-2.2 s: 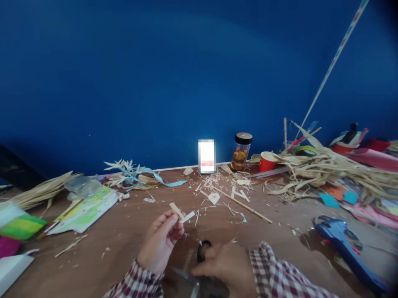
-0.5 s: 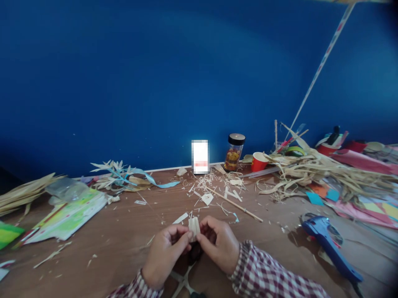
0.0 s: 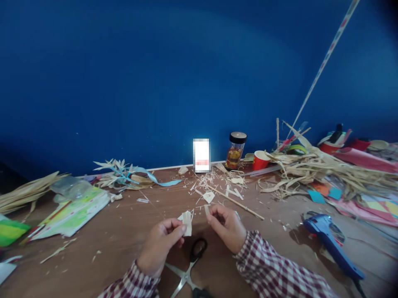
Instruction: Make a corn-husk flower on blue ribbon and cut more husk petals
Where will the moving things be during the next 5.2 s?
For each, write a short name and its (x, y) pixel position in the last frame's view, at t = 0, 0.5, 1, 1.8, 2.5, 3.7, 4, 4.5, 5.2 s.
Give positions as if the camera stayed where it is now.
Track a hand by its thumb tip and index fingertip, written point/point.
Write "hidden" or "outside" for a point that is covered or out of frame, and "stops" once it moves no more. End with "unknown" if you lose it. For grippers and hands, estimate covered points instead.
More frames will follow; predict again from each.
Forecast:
folded corn-husk piece: (186, 223) (182, 218) (187, 208) (196, 197) (199, 210) (194, 210) (198, 211) (198, 212) (184, 203)
small corn-husk piece: (207, 212) (211, 204) (214, 201) hidden hidden hidden hidden hidden hidden
left hand: (188, 225)/(186, 231) (183, 221)/(183, 220) (188, 205)/(186, 207) (198, 195)/(194, 193) (196, 208)/(188, 208) (190, 215)/(188, 208) (193, 217)/(193, 212) (195, 218)/(194, 213) (181, 209)/(180, 204)
right hand: (207, 217)/(210, 223) (211, 208)/(208, 211) (214, 202)/(212, 208) (208, 226)/(201, 219) (214, 209)/(213, 205) (244, 186)/(240, 183) (242, 190)/(237, 186) stops

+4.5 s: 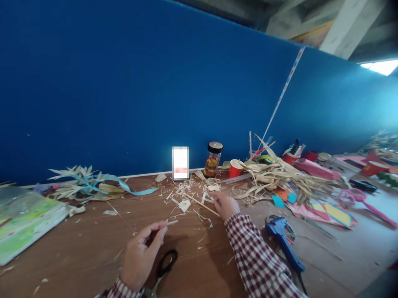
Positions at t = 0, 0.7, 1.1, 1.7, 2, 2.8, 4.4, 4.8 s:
folded corn-husk piece: (170, 223) (156, 215) (146, 210) (147, 213) (151, 215) (160, 222) (170, 222) (223, 175)
flat corn-husk strip: (154, 228) (154, 228) (154, 228) (154, 228) (175, 204) (165, 223) (171, 220) (223, 175)
left hand: (166, 230)/(166, 224) (152, 222)/(152, 215) (141, 217)/(141, 212) (143, 218)/(144, 212) (147, 221)/(150, 214) (156, 224)/(157, 221) (164, 229)/(166, 226) (165, 231)/(166, 226)
right hand: (215, 201)/(211, 195) (215, 198)/(213, 195) (203, 201)/(200, 197) (162, 224)/(161, 223) (173, 204)/(171, 205) (168, 222)/(166, 224) (176, 213)/(176, 216) (226, 171)/(226, 173)

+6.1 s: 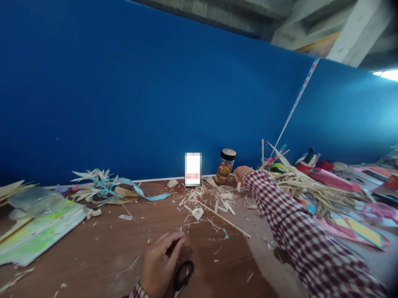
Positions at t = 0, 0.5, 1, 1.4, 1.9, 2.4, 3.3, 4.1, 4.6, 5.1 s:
black-handled scissors: (178, 288) (178, 288) (178, 288) (178, 288) (178, 288) (178, 288) outside (192, 274) (198, 282) (185, 270)
folded corn-husk piece: (239, 186) (210, 193) hidden hidden hidden hidden hidden hidden hidden hidden
left hand: (183, 241)/(185, 237) (183, 241)/(187, 239) (184, 244)/(189, 243) (185, 244)/(190, 242) (177, 239)/(183, 229) (154, 235)/(150, 215) outside (139, 276)/(140, 260) (139, 281)/(142, 263) (142, 281)/(143, 265)
right hand: (233, 178)/(234, 177) (202, 185)/(202, 182) (200, 180)/(201, 177) (196, 185)/(198, 186) (207, 235)/(206, 241) (215, 269)/(211, 275) outside/(186, 289) (205, 282)/(201, 272) outside/(198, 288) (197, 295)/(184, 276)

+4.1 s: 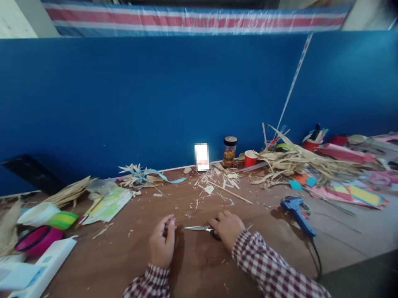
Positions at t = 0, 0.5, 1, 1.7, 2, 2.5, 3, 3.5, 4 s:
black-handled scissors: (208, 228) (213, 233) (204, 227) (216, 253) (213, 255) (210, 246) (222, 210) (201, 201) (202, 206)
left hand: (173, 221)/(172, 215) (174, 224)/(173, 217) (175, 225)/(174, 218) (177, 225)/(176, 218) (176, 225)/(174, 218) (177, 225)/(175, 218) (176, 226)/(175, 218) (207, 210)/(207, 201) (206, 213)/(208, 205)
right hand: (215, 228)/(213, 224) (222, 242)/(211, 231) (210, 234)/(201, 225) (228, 259)/(216, 242) (226, 257)/(213, 238) (220, 252)/(209, 237) (225, 216)/(218, 206) (209, 205)/(208, 204) (211, 206)/(210, 206)

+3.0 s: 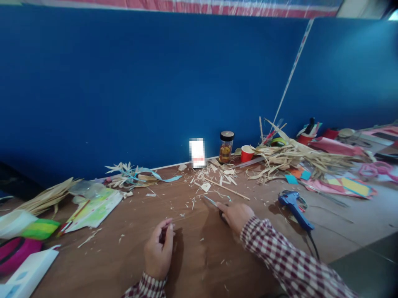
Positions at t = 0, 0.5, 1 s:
black-handled scissors: (218, 207) (200, 199) (200, 203)
left hand: (171, 228)/(170, 220) (204, 210)/(203, 200) (203, 212)/(204, 203)
right hand: (222, 214)/(215, 204) (206, 204)/(204, 202) (208, 205)/(207, 204)

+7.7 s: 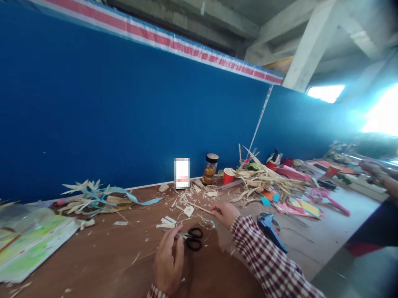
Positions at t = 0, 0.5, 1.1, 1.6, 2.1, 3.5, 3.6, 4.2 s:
thin wooden stick: (204, 210) (204, 211) (178, 214) (184, 210) (180, 213) (201, 223) (200, 224) (198, 228)
left hand: (181, 239)/(181, 227) (190, 247)/(195, 238) (189, 244)/(194, 238) (188, 245)/(194, 235) (189, 246)/(194, 235) (178, 228)/(177, 226) (179, 228)/(178, 227) (184, 232)/(185, 234)
right hand: (213, 211)/(211, 213) (208, 211)/(203, 208) (174, 220)/(175, 220) (179, 214)/(178, 214) (175, 217)/(175, 218) (191, 223)/(186, 218) (190, 225)/(184, 220) (187, 232)/(180, 227)

